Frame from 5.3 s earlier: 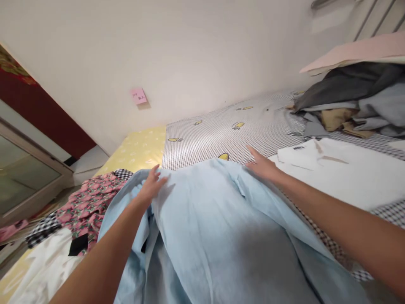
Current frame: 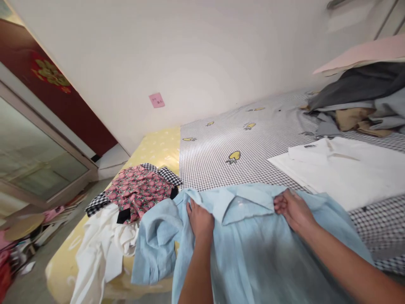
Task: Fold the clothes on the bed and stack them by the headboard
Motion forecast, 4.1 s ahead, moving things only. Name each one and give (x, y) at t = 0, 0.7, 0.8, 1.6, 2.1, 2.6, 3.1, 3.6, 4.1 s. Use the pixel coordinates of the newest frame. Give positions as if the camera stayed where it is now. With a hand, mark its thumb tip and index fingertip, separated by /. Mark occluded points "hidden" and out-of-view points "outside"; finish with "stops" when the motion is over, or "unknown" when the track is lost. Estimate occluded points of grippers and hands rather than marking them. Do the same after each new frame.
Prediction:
light blue shirt: (247, 245) (250, 249) (249, 245) (248, 214) (236, 188) (231, 193) (238, 238) stops
left hand: (206, 206)/(203, 198) (185, 191)/(181, 185) (190, 190)/(186, 184) (181, 170)/(183, 171) (178, 157)/(182, 157) (195, 185)/(190, 172) (197, 192)/(199, 182) (198, 191)/(198, 182) (199, 241)/(196, 223)
right hand: (276, 191)/(280, 199) (289, 187)/(288, 196) (289, 187)/(288, 196) (272, 163)/(272, 168) (255, 138)/(253, 142) (247, 159)/(252, 149) (221, 164)/(215, 156) (257, 214)/(248, 201) (259, 212)/(251, 200)

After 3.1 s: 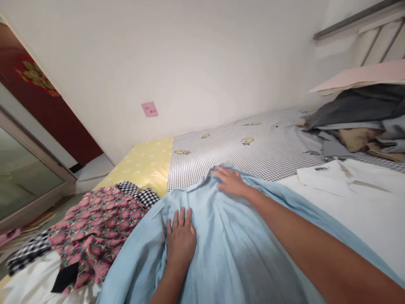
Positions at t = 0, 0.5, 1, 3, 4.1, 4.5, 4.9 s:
light blue shirt: (225, 241) (225, 241) (225, 241) (225, 241) (225, 241) (242, 275) (244, 277)
left hand: (187, 225)/(190, 209) (189, 224)/(189, 209) outside/(183, 281) outside/(176, 291) outside outside outside
right hand: (219, 186)/(211, 175) (270, 266)/(256, 243) (274, 266)/(259, 243) (259, 227)/(254, 211) (263, 230)/(257, 215) stops

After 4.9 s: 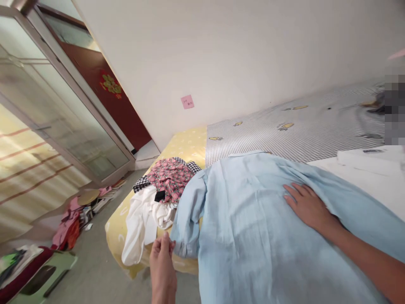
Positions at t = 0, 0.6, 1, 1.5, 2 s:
light blue shirt: (266, 224) (271, 218) (276, 213) (276, 217) (272, 215)

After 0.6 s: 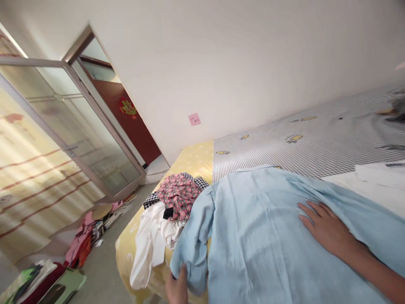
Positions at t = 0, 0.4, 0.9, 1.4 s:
light blue shirt: (280, 243) (280, 239) (289, 244) (287, 240)

